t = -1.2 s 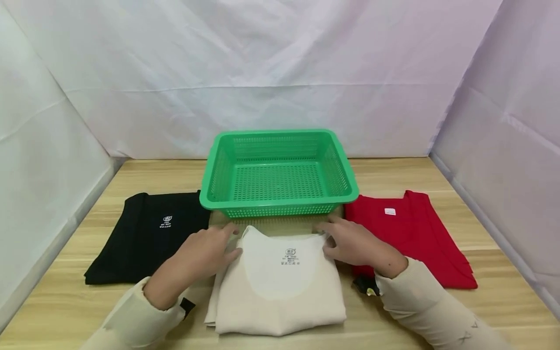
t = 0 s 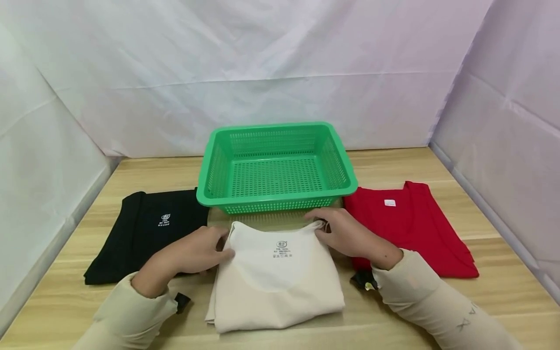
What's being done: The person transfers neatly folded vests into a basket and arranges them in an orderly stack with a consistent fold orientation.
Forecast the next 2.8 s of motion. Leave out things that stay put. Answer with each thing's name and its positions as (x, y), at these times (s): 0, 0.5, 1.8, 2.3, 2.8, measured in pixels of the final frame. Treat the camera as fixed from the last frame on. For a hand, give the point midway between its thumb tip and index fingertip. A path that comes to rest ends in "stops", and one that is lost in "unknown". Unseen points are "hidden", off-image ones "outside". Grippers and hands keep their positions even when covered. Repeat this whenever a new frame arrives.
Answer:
folded cream vest: (277, 276) (277, 276) (281, 269) (282, 268) (283, 257)
left hand: (230, 253) (230, 253) (244, 242) (244, 238) (231, 252)
right hand: (311, 226) (310, 234) (307, 232) (313, 231) (325, 242)

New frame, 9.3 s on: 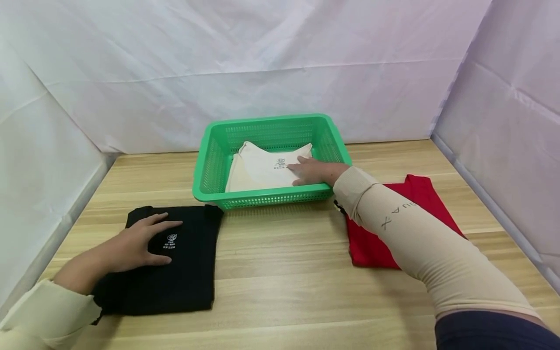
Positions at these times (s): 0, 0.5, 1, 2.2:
folded black vest: (162, 261) (185, 278) (217, 282) (272, 277)
left hand: (175, 244) (198, 258) (226, 260) (278, 255)

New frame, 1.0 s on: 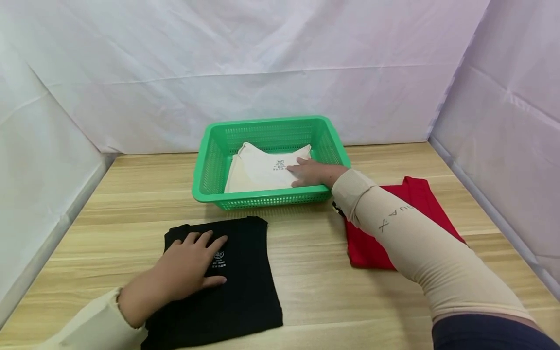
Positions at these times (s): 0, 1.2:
folded black vest: (216, 282) (271, 277)
left hand: (225, 261) (277, 256)

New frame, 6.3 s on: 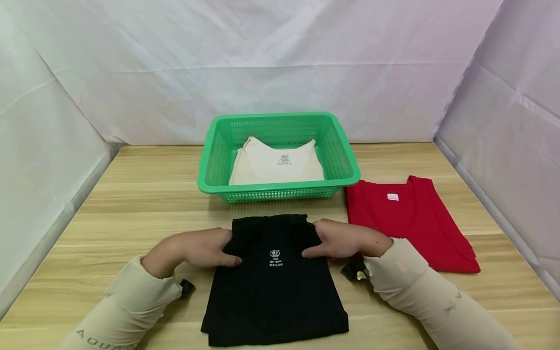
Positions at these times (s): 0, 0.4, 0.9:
folded black vest: (275, 279) (280, 263) (283, 239)
left hand: (231, 264) (243, 252) (245, 221)
right hand: (310, 258) (306, 242) (323, 230)

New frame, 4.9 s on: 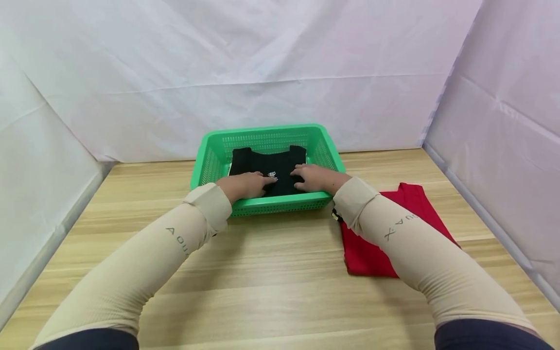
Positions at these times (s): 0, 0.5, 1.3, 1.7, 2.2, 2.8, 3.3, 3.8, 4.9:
folded red vest: (385, 238) (385, 238) (395, 234) (390, 245) (378, 262) (350, 274) (326, 278) (309, 280) (281, 287)
right hand: (293, 180) (320, 157) (389, 232) (384, 245) (372, 261) (343, 273) (322, 280) (304, 280) (276, 287)

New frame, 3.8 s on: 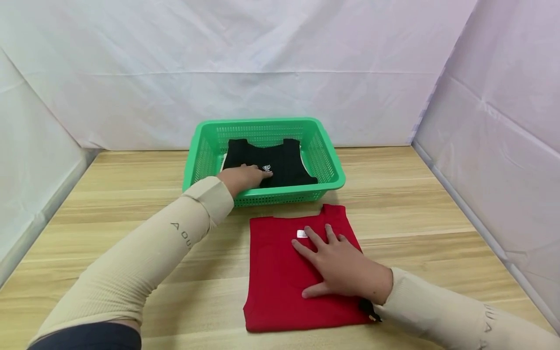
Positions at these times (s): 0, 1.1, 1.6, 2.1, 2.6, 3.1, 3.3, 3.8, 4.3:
folded red vest: (305, 271) (278, 278) (278, 278) (284, 277) stops
left hand: (264, 179) (264, 180) (266, 177) (261, 186) (257, 262) (250, 249) (248, 247) (240, 253) (243, 256)
right hand: (300, 271) (273, 279) (272, 280) (283, 277) (300, 245) (304, 231) (305, 229) (310, 239) (307, 246)

